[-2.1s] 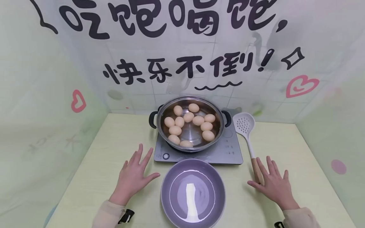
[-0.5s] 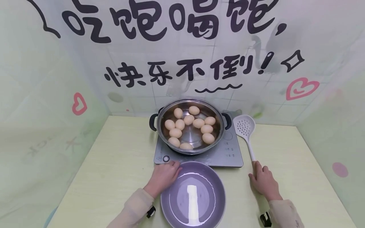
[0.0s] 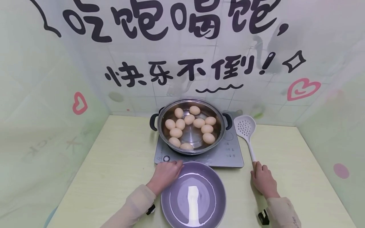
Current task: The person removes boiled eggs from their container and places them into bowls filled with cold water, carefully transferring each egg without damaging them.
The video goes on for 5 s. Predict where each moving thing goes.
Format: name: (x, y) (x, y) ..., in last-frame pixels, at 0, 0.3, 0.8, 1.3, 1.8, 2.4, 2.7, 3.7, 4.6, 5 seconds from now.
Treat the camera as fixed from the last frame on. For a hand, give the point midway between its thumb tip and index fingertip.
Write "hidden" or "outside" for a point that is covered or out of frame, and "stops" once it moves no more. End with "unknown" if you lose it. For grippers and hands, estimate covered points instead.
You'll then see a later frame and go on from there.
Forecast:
white slotted spoon with wooden handle: (250, 147) (250, 147) (250, 147) (251, 147) (251, 147) (251, 147) (256, 148) (258, 134) (224, 140) (223, 142)
right hand: (250, 167) (250, 169) (251, 169) (251, 167) (253, 162) (252, 163) (259, 164) (267, 150) (237, 149) (235, 150)

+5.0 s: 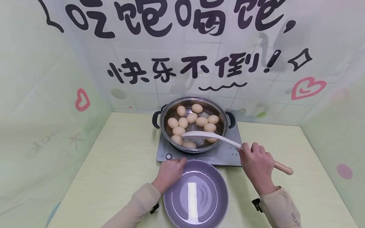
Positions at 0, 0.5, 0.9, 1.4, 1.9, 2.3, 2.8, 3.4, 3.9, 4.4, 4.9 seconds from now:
white slotted spoon with wooden handle: (226, 141) (224, 143) (223, 144) (222, 143) (222, 142) (222, 142) (222, 140) (224, 139) (235, 148) (246, 172) (243, 186)
brown egg: (189, 145) (189, 145) (190, 145) (189, 144) (188, 144) (188, 143) (187, 143) (188, 136) (195, 141) (202, 161) (199, 176)
right hand: (238, 149) (236, 151) (236, 151) (234, 150) (234, 148) (234, 147) (234, 145) (238, 145) (255, 159) (267, 186) (259, 200)

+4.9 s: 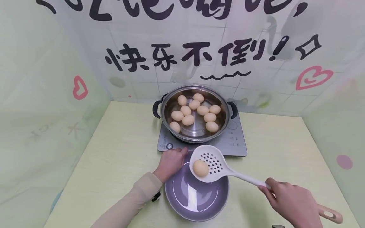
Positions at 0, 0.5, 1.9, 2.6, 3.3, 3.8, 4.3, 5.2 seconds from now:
white slotted spoon with wooden handle: (245, 178) (239, 178) (239, 166) (233, 143) (216, 125) (211, 125) (210, 128) (216, 135)
brown egg: (201, 168) (197, 176) (208, 201) stops
brown egg: (175, 127) (175, 127) (175, 127) (175, 127) (175, 127) (175, 127) (178, 130) (187, 133)
right hand: (261, 191) (254, 189) (254, 173) (251, 156) (227, 136) (221, 135) (219, 138) (226, 145)

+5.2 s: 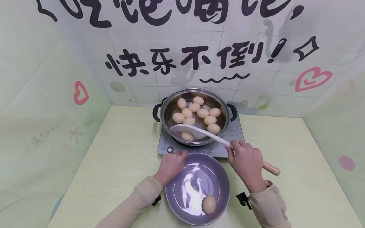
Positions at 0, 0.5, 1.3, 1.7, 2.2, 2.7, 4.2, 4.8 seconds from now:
white slotted spoon with wooden handle: (216, 137) (220, 138) (220, 139) (221, 138) (225, 138) (231, 145) (236, 188) (231, 189)
brown egg: (187, 136) (190, 137) (190, 135) (191, 135) (193, 132) (196, 140) (202, 194) (198, 203)
right hand: (226, 148) (230, 148) (231, 150) (232, 149) (236, 148) (246, 156) (249, 197) (243, 197)

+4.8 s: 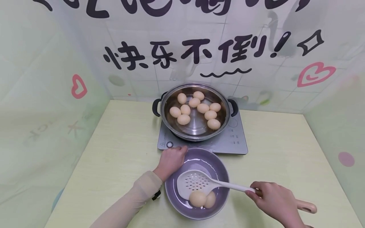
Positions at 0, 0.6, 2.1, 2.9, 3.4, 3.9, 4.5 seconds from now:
white slotted spoon with wooden handle: (231, 186) (230, 181) (222, 120) (217, 127) (218, 130) stops
brown egg: (184, 119) (184, 119) (184, 119) (182, 129) (184, 131) (186, 130) (190, 132)
right hand: (243, 193) (242, 188) (230, 130) (226, 135) (228, 138) (227, 139) (230, 141)

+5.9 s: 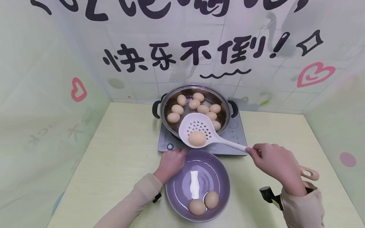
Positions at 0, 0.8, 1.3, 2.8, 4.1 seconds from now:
white slotted spoon with wooden handle: (232, 144) (239, 173) (235, 185) (233, 177) (244, 114)
brown egg: (197, 138) (203, 170) (201, 189) (198, 187) (198, 187)
right hand: (247, 155) (254, 185) (248, 193) (244, 185) (255, 121)

